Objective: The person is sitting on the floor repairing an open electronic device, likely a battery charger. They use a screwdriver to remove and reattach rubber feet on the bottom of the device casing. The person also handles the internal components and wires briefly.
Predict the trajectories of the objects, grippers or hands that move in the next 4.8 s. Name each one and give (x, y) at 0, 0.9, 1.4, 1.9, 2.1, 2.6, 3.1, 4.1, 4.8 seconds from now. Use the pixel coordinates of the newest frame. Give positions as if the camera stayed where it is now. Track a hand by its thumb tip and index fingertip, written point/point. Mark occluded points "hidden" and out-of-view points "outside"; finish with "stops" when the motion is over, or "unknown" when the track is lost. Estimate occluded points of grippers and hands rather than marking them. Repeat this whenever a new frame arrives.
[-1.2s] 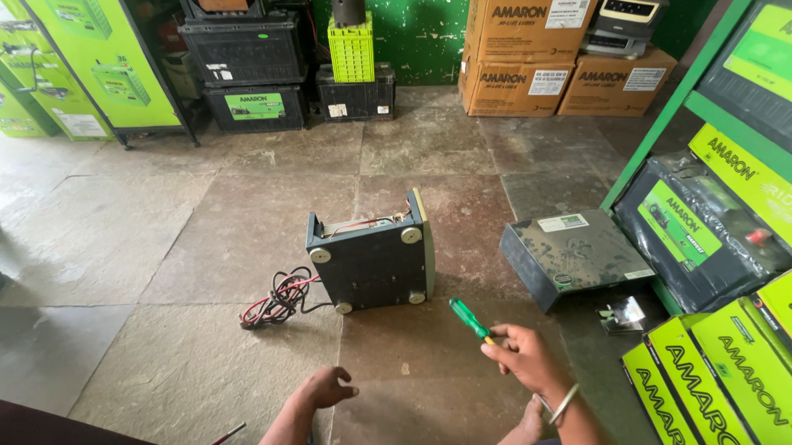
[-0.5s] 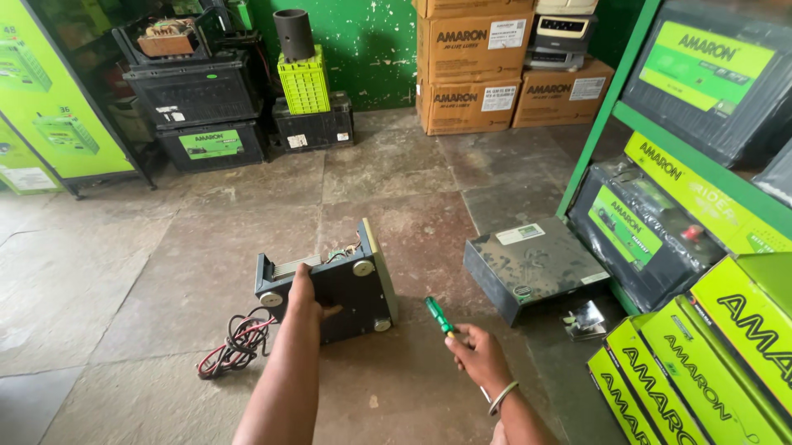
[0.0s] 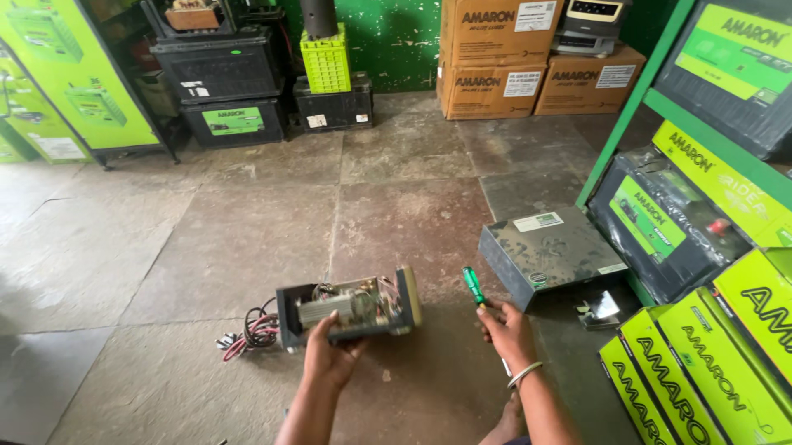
open inverter unit: (348, 310) (358, 356) (359, 356) (363, 362) stops
green-handled screwdriver: (480, 299) (491, 294) (488, 293) (482, 301) (481, 303) (480, 301) (474, 309) (442, 344) (443, 353)
bundle of black and red cables: (251, 334) (255, 356) stops
left hand: (332, 314)/(344, 312) (342, 386)/(353, 374) (337, 393)/(354, 379) (366, 395)/(375, 394) (369, 393)/(382, 394) (357, 392)/(370, 390) (309, 363)/(316, 367) (325, 368)/(290, 376) (317, 369)/(257, 374)
right hand: (480, 311)/(482, 304) (487, 305)/(490, 296) (484, 304)/(487, 295) (480, 312)/(482, 301) (479, 314)/(481, 303) (478, 313)/(479, 301) (472, 326)/(476, 310) (445, 345)/(437, 345) (441, 336)/(442, 340)

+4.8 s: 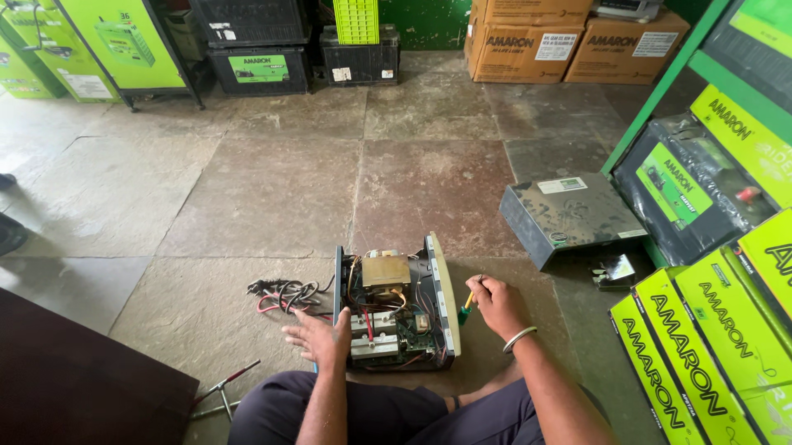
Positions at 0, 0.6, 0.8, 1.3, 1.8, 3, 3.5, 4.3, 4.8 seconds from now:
open inverter unit: (395, 307) (395, 307) (395, 307) (395, 307) (395, 307) (407, 314) (387, 289) (229, 281) (229, 281)
green-handled screwdriver: (469, 300) (464, 294) (469, 312) (472, 316) (473, 317) (503, 318) stops
left hand: (348, 310)/(291, 312) (359, 321)/(317, 314) (352, 315)/(298, 309) (355, 314)/(303, 310) (358, 318)/(309, 308) (404, 357)/(391, 313) (431, 384)/(429, 359) (428, 398)/(418, 386) (393, 373)/(373, 342)
right hand: (470, 283)/(469, 288) (462, 287)/(462, 288) (461, 294)/(464, 299) (462, 302)/(467, 305) (468, 308)/(469, 307) (454, 307)/(470, 300) (420, 284)/(429, 273) (332, 361)/(330, 345) (618, 336)/(620, 320)

